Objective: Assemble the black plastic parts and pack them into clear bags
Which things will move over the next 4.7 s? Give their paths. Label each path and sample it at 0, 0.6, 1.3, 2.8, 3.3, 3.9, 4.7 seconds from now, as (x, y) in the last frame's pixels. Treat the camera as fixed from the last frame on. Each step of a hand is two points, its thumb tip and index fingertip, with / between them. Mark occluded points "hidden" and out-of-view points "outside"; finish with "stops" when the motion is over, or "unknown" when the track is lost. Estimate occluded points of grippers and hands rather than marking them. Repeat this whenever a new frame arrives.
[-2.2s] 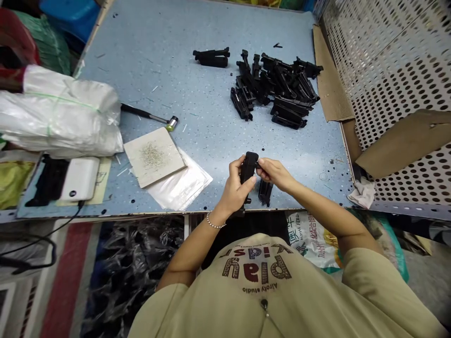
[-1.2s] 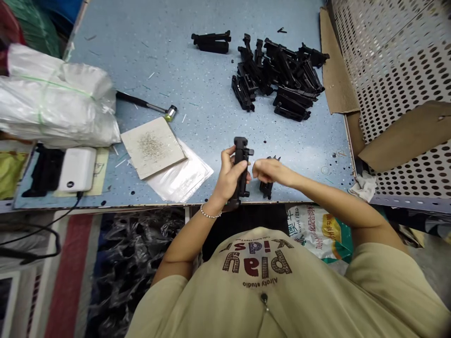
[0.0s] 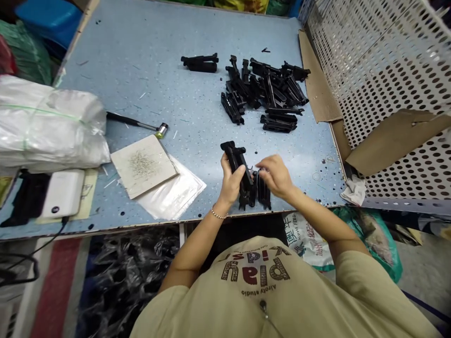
black plastic assembly: (247, 194) (249, 193) (249, 185) stops
black plastic assembly: (237, 167) (228, 183) (237, 186) stops
black plastic assembly: (278, 125) (278, 125) (275, 123) (224, 176) (222, 177) (219, 179) (221, 183)
left hand: (246, 163)/(234, 150) (236, 176)/(228, 164) (235, 179)/(232, 172) (231, 178)/(234, 170) (226, 169)/(231, 170) (219, 173)/(225, 171) (217, 170)/(216, 168)
right hand: (257, 173)/(252, 169) (239, 192)/(248, 193) (274, 127)/(270, 125) (236, 201)/(247, 210) (231, 203)/(247, 212) (230, 202)/(242, 217) (270, 127)/(266, 122)

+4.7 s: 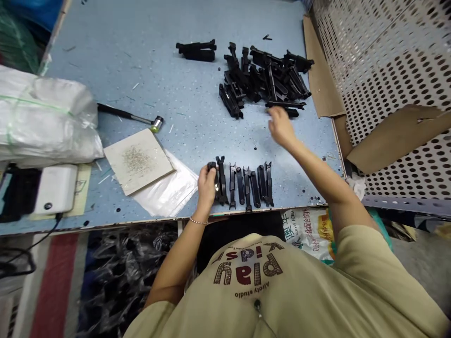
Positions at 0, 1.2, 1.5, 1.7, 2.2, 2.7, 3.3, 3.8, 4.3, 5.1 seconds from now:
black plastic assembly: (266, 184) (266, 184) (266, 184) (266, 184) (278, 172) (282, 178) stops
black plastic assembly: (252, 188) (252, 188) (252, 188) (252, 188) (267, 186) stops
black plastic assembly: (218, 180) (236, 179) stops
black plastic assembly: (285, 110) (237, 193) (220, 193) (228, 193) (221, 187) (207, 197) (192, 208) (177, 232) (202, 232) (204, 247)
left hand: (215, 167)/(214, 165) (249, 190)/(236, 168) (232, 175)/(224, 165) (233, 180)/(226, 171) (212, 173)/(226, 174) (192, 197)/(194, 179) (191, 206)/(188, 192) (213, 215)/(199, 188) (226, 220)/(222, 192) (230, 231)/(220, 205)
right hand: (270, 123)/(266, 118) (248, 171)/(254, 183) (237, 206)/(244, 202) (231, 216)/(243, 219) (264, 184)/(258, 176) (230, 213)/(225, 209) (216, 222)/(217, 206) (225, 197)/(226, 198) (228, 208)/(243, 209) (235, 222)/(244, 221)

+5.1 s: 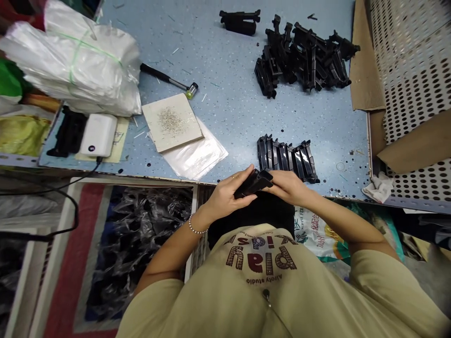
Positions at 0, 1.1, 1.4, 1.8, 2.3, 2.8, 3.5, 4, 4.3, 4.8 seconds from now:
black plastic assembly: (252, 184) (254, 184) (256, 183) (252, 182) (247, 178) (245, 180) (243, 181) (239, 181) (227, 172) (234, 163)
left hand: (254, 196)/(255, 165) (259, 203)/(255, 166) (258, 200)/(258, 166) (256, 199)/(248, 167) (251, 191)/(247, 166) (250, 183)/(247, 165) (249, 178)/(245, 166) (245, 176)/(241, 167) (232, 167)/(225, 158) (200, 156)/(199, 160)
right hand: (264, 186)/(268, 191) (271, 176)/(275, 196) (261, 187)/(273, 190) (272, 165)/(262, 191) (261, 174)/(262, 181) (257, 172)/(262, 176) (250, 170)/(260, 180) (247, 169)/(258, 177) (239, 173)/(235, 175) (240, 175)/(238, 179)

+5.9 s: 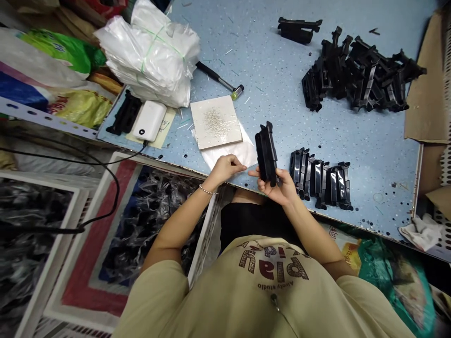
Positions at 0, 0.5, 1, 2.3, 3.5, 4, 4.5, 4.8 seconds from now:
black plastic assembly: (298, 170) (298, 170) (298, 170) (292, 147) (272, 139) (263, 139) (254, 187) (253, 159)
black plastic assembly: (266, 154) (258, 150) (251, 162) hidden hidden hidden hidden hidden
clear plastic bag: (237, 158) (237, 158) (248, 159) hidden hidden hidden hidden hidden
clear plastic bag: hidden hidden hidden (234, 156) (234, 156) (237, 160) (238, 159) (253, 158)
left hand: (245, 166)/(237, 167) (231, 157)/(237, 159) (244, 180)/(259, 170) (212, 183)/(209, 176) (245, 166)/(242, 165) (241, 162)/(239, 163) (230, 164)/(243, 152) (247, 190)/(262, 174)
right hand: (271, 167)/(257, 170) (261, 165)/(254, 164) (259, 168)/(251, 180) (303, 146)/(298, 131) (272, 161)/(263, 160) (263, 158)/(256, 159) (268, 192)/(260, 202) (255, 173)/(253, 174)

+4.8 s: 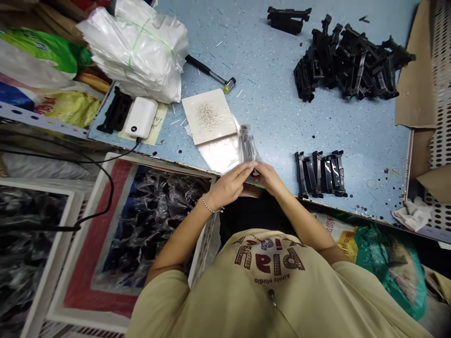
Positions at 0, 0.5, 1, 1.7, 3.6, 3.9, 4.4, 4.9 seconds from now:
black plastic assembly: (322, 174) (322, 174) (322, 174) (322, 174) (322, 174) (322, 174) (322, 174) (303, 181)
black plastic assembly: (305, 175) (305, 175) (295, 166) (240, 137) hidden hidden hidden hidden
clear plastic bag: hidden hidden hidden hidden (236, 162) (257, 161) (264, 161) (261, 153)
right hand: (251, 164)/(249, 166) (284, 182)/(283, 169) (291, 181)/(302, 161) (253, 154)/(243, 155) (247, 169)/(241, 158) (272, 158)/(272, 149) (285, 164)/(284, 164) (305, 196)/(297, 181)

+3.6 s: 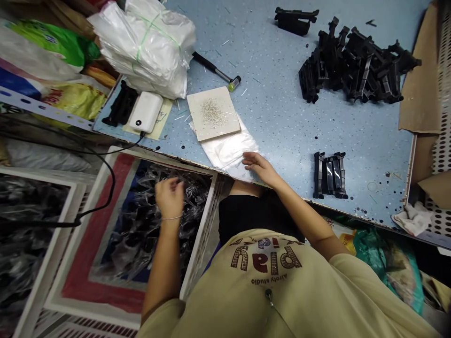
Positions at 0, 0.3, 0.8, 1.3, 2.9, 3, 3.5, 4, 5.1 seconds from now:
black plastic assembly: (339, 175) (339, 175) (339, 175) (339, 175) (304, 153) (304, 152) (282, 158) (250, 159) (183, 214)
black plastic assembly: (323, 175) (323, 175) (323, 175) (304, 180) hidden hidden hidden hidden hidden
clear plastic bag: (238, 160) (259, 160) (266, 160) (263, 152) hidden hidden hidden hidden hidden
clear plastic bag: hidden hidden hidden hidden (230, 148) (230, 148) (234, 148) (235, 148) (187, 211)
left hand: (212, 181)/(210, 175) (256, 164)/(255, 168) (253, 159)/(256, 160) (262, 166)/(270, 159) unknown
right hand: (249, 167)/(243, 156) (274, 157)/(274, 148) (286, 164)/(286, 164) (305, 195)/(298, 181) (307, 169)/(300, 164) (303, 167)/(309, 155) (291, 170)/(282, 176) (259, 162)/(247, 174) (249, 184)/(245, 179)

